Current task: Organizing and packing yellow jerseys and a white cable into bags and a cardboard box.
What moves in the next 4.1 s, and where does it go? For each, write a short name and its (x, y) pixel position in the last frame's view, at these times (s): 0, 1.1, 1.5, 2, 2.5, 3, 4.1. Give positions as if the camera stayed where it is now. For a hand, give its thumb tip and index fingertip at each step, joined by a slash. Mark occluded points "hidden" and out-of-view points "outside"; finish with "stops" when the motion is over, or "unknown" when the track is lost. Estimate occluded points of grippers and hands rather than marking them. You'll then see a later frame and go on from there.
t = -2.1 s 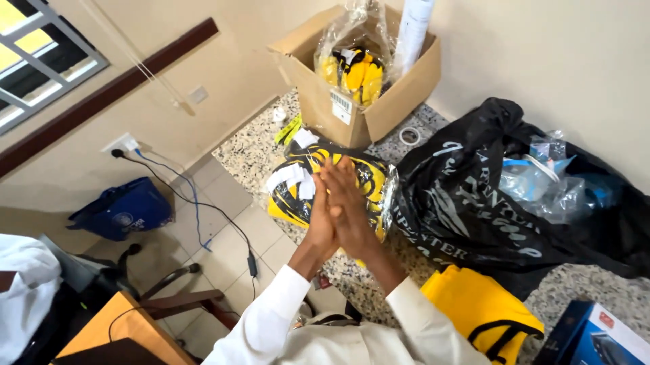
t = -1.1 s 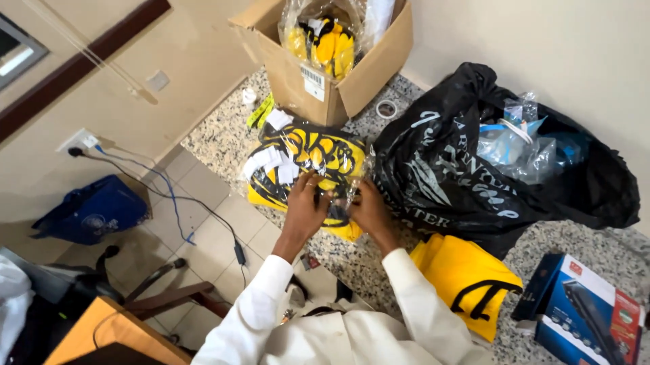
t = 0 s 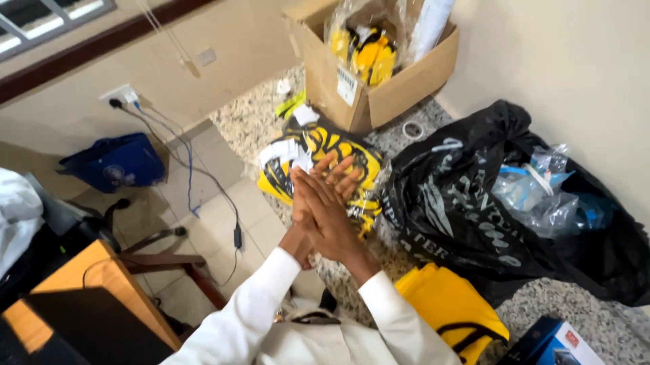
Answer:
clear plastic bag of yellow and black jerseys: (320, 174) (308, 168) (307, 172) (314, 170) (314, 172) (310, 172) (317, 170)
left hand: (294, 174)/(331, 156) (296, 167)/(291, 143) (333, 188)/(325, 159) (320, 202)/(328, 187) (323, 198)/(327, 182) (332, 197)/(328, 184) (326, 213)/(333, 185)
right hand: (298, 214)/(294, 178) (361, 208)/(365, 198) (350, 220)/(358, 203) (370, 214)/(372, 210) (337, 213)/(344, 199) (346, 205)/(350, 197) (332, 228)/(340, 200)

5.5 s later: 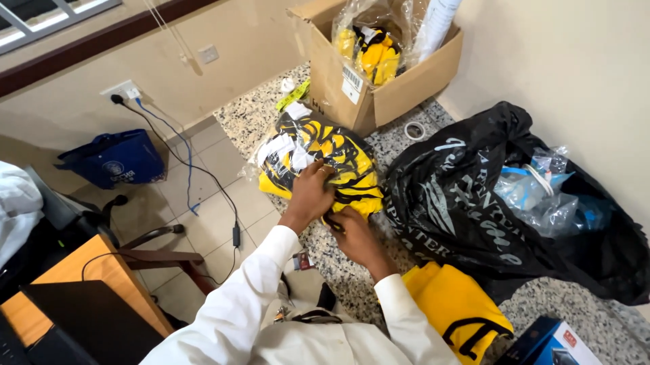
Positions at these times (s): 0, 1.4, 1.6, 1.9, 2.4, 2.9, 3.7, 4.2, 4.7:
clear plastic bag of yellow and black jerseys: (319, 166) (321, 169) (322, 168) (317, 171) (325, 171) (313, 169) (320, 172) (328, 174) (325, 180)
left hand: (329, 187)/(331, 169) (361, 206)/(357, 188) (339, 208)/(357, 186) (327, 193)/(345, 176) (324, 186)/(343, 165) (349, 205)/(352, 173) (343, 206)/(359, 186) (327, 188)/(343, 169) (352, 209)/(362, 180)
right hand: (327, 226)/(329, 216) (342, 226)/(354, 196) (342, 235)/(359, 201) (355, 222)/(358, 221) (380, 204)/(375, 209) (363, 188)/(363, 175) (358, 210)/(364, 203) (399, 196)/(404, 195) (371, 195)/(374, 186)

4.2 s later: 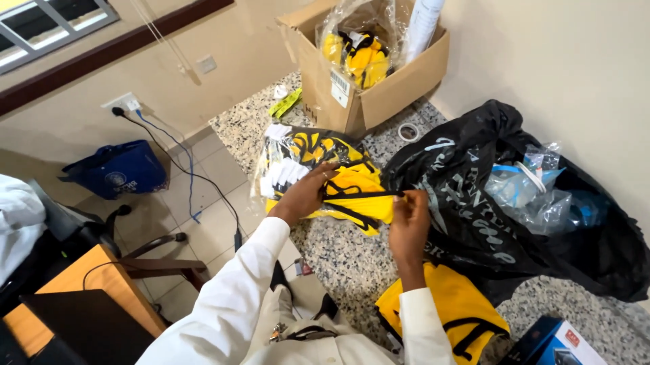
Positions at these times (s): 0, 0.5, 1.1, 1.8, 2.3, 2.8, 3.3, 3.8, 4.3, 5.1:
left hand: (323, 193)/(338, 173) (347, 213)/(356, 184) (348, 186)/(340, 180) (360, 188)/(355, 197) (341, 191)/(342, 177) (322, 188)/(324, 175) (333, 210)/(328, 176) (319, 207)/(321, 169) (308, 209)/(320, 173) (332, 175)/(335, 168)
right hand: (393, 199)/(398, 197) (365, 198)/(369, 189) (363, 218)/(362, 215) (355, 206)/(362, 191) (378, 197)/(370, 202) (345, 207)/(355, 192) (335, 191)/(340, 181) (333, 182)/(330, 183) (321, 209)/(329, 199) (354, 183)/(359, 180)

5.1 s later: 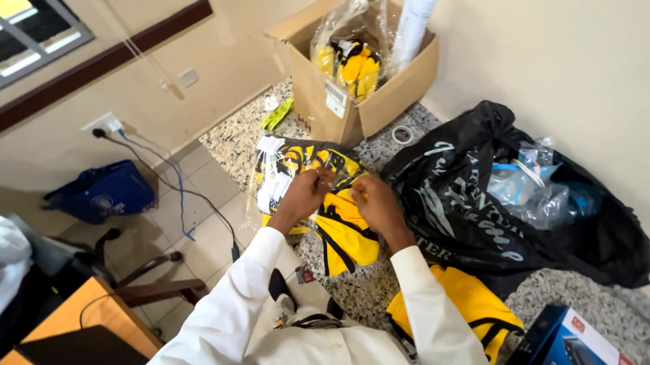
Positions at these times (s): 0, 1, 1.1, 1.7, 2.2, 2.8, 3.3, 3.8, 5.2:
clear plastic bag of yellow and black jerseys: (319, 197) (310, 200) (312, 196) (318, 191) (318, 191) (318, 191) (318, 191) (311, 189) (311, 179)
left hand: (330, 184)/(332, 177) (330, 179)/(330, 177) (338, 175)/(338, 168) (307, 176)/(337, 156) (305, 188)/(338, 170) (322, 193)/(345, 164) (309, 181)/(322, 158) (301, 177)/(291, 155) (288, 204)/(314, 178)
right hand: (353, 191)/(357, 187) (344, 200)/(346, 191) (336, 190)/(336, 173) (335, 190)/(344, 157) (334, 180)/(343, 148) (324, 198)/(340, 160) (329, 180)/(329, 153) (305, 185)/(312, 159) (311, 243)/(322, 198)

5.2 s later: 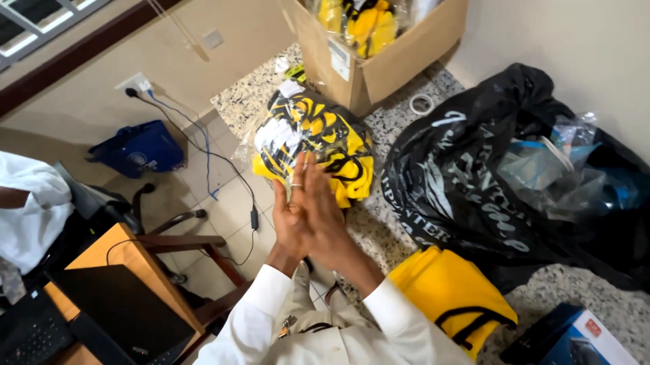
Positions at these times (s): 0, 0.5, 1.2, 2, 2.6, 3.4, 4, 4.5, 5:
stack of folded yellow jerseys: (451, 298) (451, 298) (451, 298) (451, 298) (451, 298) (451, 298) (451, 298) (442, 319) (452, 312)
left hand: (274, 179)/(305, 154) (323, 190)/(354, 164) (284, 156)/(311, 126) (273, 121)/(307, 113) (339, 159)/(342, 167) (371, 197)/(380, 211) (419, 233)/(431, 228) (404, 287)/(410, 281) (414, 301)/(417, 294)
right hand: (293, 219)/(311, 175) (342, 201)/(365, 164) (280, 217)/(296, 158) (306, 101)/(294, 83) (348, 121)/(326, 122) (405, 186)/(387, 211) (437, 266)/(443, 258) (453, 299)/(465, 278) (457, 294)/(460, 298)

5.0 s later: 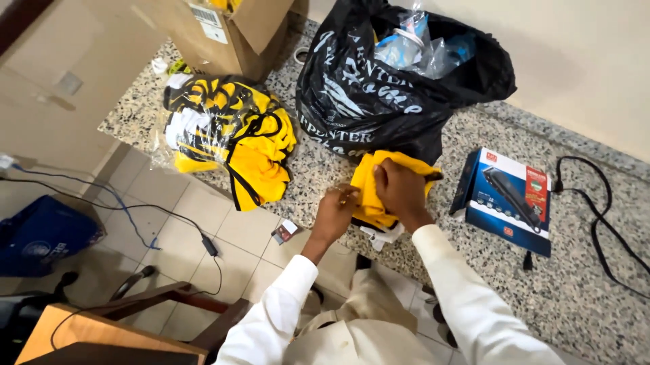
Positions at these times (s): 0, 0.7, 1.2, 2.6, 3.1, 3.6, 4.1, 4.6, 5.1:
stack of folded yellow jerseys: (388, 193) (400, 193) (402, 199) (410, 200) stops
left hand: (355, 195)/(356, 190) (375, 182)/(369, 174) (379, 189)/(371, 179) (412, 164)/(403, 188) (396, 167)/(389, 185) (256, 203)/(160, 235) (326, 183)/(324, 175) (391, 184)/(385, 182) (395, 179)/(385, 178)
right hand: (378, 165)/(383, 170) (401, 146)/(415, 163) (430, 125)/(443, 146) (437, 145)/(426, 169) (404, 155)/(407, 173) (334, 178)/(321, 146) (354, 149)/(340, 146) (444, 135)/(438, 159) (420, 149)/(419, 169)

